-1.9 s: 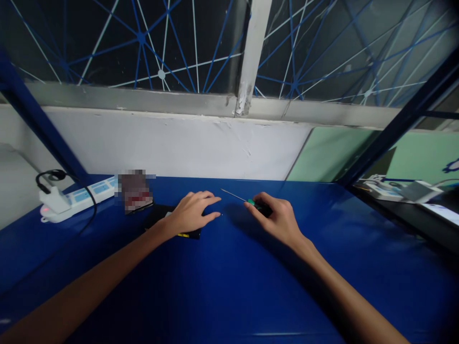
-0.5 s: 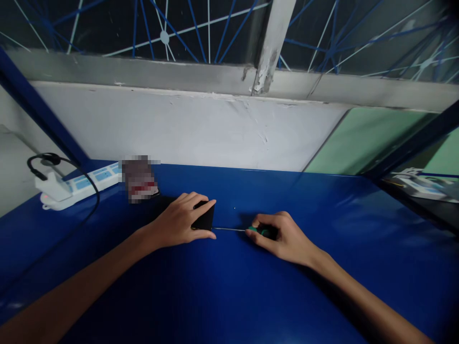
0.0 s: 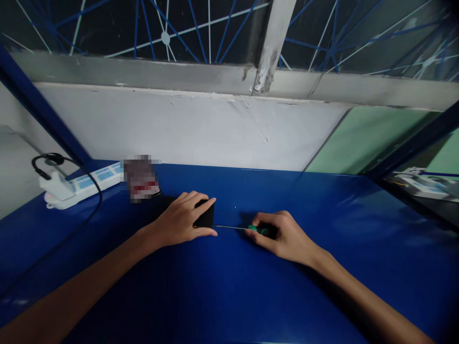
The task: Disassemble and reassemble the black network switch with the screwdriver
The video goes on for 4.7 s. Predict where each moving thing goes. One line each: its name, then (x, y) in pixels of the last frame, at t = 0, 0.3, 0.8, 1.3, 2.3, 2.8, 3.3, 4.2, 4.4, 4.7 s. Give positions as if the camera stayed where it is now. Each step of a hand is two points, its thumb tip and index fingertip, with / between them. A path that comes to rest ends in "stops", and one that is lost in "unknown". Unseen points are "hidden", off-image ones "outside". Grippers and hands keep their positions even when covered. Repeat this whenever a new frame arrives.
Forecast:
green-handled screwdriver: (250, 228) (251, 228) (251, 229) (250, 230) (251, 230) (249, 227) (249, 227) (252, 227) (253, 226) (259, 216)
left hand: (217, 233)/(217, 200) (217, 234)/(217, 200) (218, 233)/(217, 200) (218, 232)/(217, 200) (212, 229)/(221, 226) (213, 229)/(218, 229) (213, 229)/(218, 228) (214, 229)/(219, 228) (216, 228)/(221, 226) (220, 217)/(222, 221)
right hand: (248, 231)/(254, 235) (247, 231)/(253, 233) (249, 234)/(254, 228) (250, 236)/(258, 234) (251, 236)/(252, 227) (250, 233)/(262, 231) (250, 228)/(251, 218) (251, 234)/(258, 229) (252, 233)/(260, 229) (257, 223)/(267, 221)

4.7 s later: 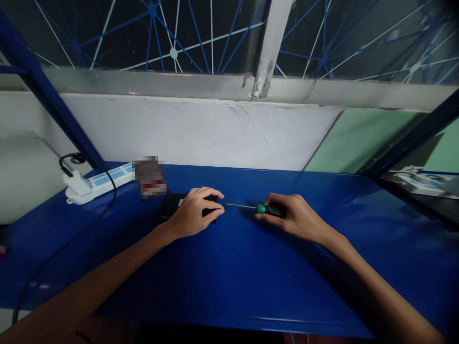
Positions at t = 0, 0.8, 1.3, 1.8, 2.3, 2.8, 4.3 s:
green-handled screwdriver: (259, 208) (270, 192) (269, 193) (270, 194) (270, 195) (264, 200) (257, 213)
black network switch body with green circuit board: (188, 207) (192, 207) (195, 205) (198, 205) (197, 205) (200, 215) (200, 211)
left hand: (223, 209)/(225, 214) (217, 210)/(226, 196) (207, 197)/(213, 181) (177, 202)/(216, 199) (172, 202)/(214, 199) (203, 238)/(208, 204) (229, 239)/(228, 206)
right hand: (257, 214)/(267, 213) (267, 198)/(278, 200) (266, 200)/(277, 202) (266, 201)/(277, 203) (265, 201)/(276, 203) (262, 205)/(272, 215) (252, 211)/(264, 222)

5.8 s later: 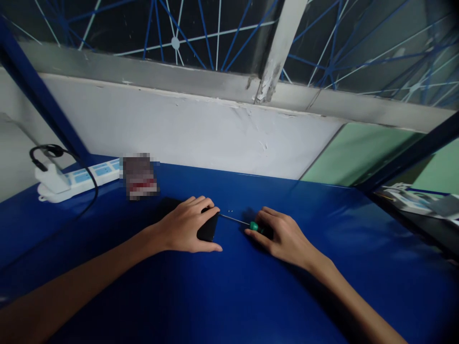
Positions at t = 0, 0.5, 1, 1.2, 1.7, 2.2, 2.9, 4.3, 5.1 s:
green-handled screwdriver: (252, 226) (252, 225) (253, 224) (248, 221) (253, 226) (253, 224) (249, 220) (248, 214) (248, 214)
left hand: (221, 251)/(222, 212) (222, 253)/(223, 214) (222, 253)/(223, 214) (221, 252)/(223, 213) (221, 252)/(223, 213) (221, 249)/(222, 211) (220, 243)/(220, 208) (217, 240)/(221, 202) (217, 239)/(219, 202)
right hand: (248, 228)/(261, 232) (247, 226)/(261, 236) (246, 229)/(262, 230) (250, 223)/(259, 231) (249, 231)/(261, 228) (251, 228)/(263, 229) (248, 223)/(261, 225) (250, 218)/(262, 223) (252, 218)/(253, 218)

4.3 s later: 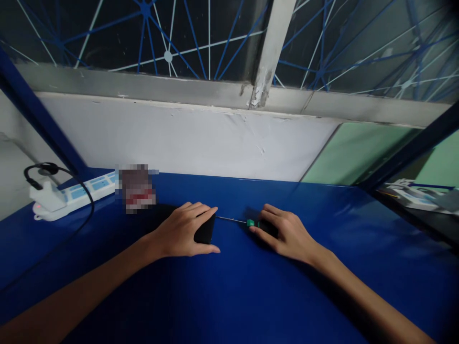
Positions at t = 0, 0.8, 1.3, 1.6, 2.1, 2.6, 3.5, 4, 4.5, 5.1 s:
green-handled screwdriver: (250, 223) (250, 223) (249, 224) (249, 223) (249, 226) (251, 224) (266, 207) (269, 208) (256, 231) (251, 235)
black network switch body with green circuit board: (186, 225) (187, 225) (187, 225) (186, 225) (186, 224) (186, 225) (184, 226) (187, 224) (185, 214) (187, 218)
left hand: (219, 252)/(221, 211) (219, 251)/(219, 211) (219, 251)/(221, 213) (219, 252)/(221, 213) (219, 251)/(222, 216) (218, 251)/(227, 210) (226, 211)/(225, 212) (213, 233)/(223, 204) (203, 232)/(209, 199) (205, 235)/(212, 202)
right hand: (252, 227)/(265, 231) (254, 227)/(256, 226) (255, 229)/(257, 225) (251, 227)/(253, 225) (249, 232)/(257, 232) (248, 228)/(257, 228) (264, 212)/(271, 214) (267, 212)/(273, 216) (253, 236)/(261, 242) (249, 240)/(255, 245)

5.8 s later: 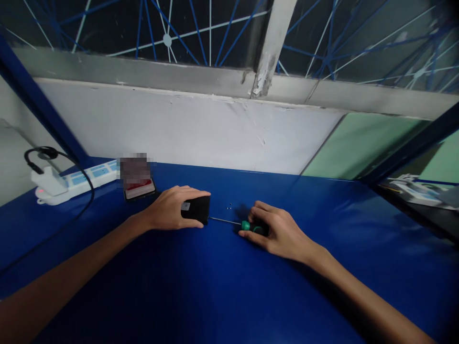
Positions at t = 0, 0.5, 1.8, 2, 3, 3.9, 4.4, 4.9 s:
left hand: (203, 224)/(210, 195) (203, 224)/(212, 197) (210, 222)/(216, 218) (210, 221)/(215, 218) (210, 221)/(215, 220) (209, 222)/(216, 218) stops
right hand: (242, 230)/(253, 226) (244, 223)/(248, 225) (243, 228)/(255, 224) (243, 229)/(250, 220) (246, 221)/(247, 212) (244, 223)/(249, 218) (245, 224)/(255, 220) (247, 219)/(249, 217)

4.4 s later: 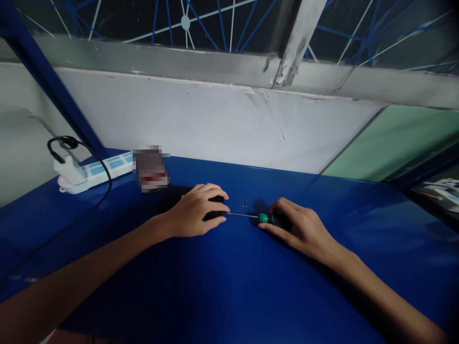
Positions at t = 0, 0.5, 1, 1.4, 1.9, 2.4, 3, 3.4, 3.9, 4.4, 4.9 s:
green-handled screwdriver: (263, 218) (261, 216) (263, 220) (262, 222) (264, 224) (267, 221) (283, 201) (282, 207) (283, 208) (288, 213) (298, 221)
black network switch body with green circuit board: (197, 204) (198, 203) (197, 205) (196, 204) (196, 203) (194, 203) (195, 202) (195, 202) (198, 202) (215, 191) (223, 204)
black network switch cover: hidden hidden hidden hidden hidden hidden hidden hidden hidden (219, 187) (231, 204)
left hand: (225, 218)/(232, 215) (225, 218)/(233, 214) (225, 218)/(230, 216) (227, 217)/(230, 217) (227, 218)/(232, 214) (228, 209)/(230, 211) (243, 198)/(246, 199) (229, 202)/(234, 188) (207, 218)/(217, 193) (211, 156)/(235, 169) (229, 180)/(238, 176)
right hand: (263, 225)/(274, 220) (266, 219)/(266, 216) (262, 224)/(264, 220) (266, 227)/(270, 224) (258, 227)/(266, 226) (261, 224)/(270, 229) (279, 202)/(290, 213) (281, 214)/(287, 214) (277, 213)/(290, 217) (251, 192)/(268, 210) (239, 208)/(246, 220)

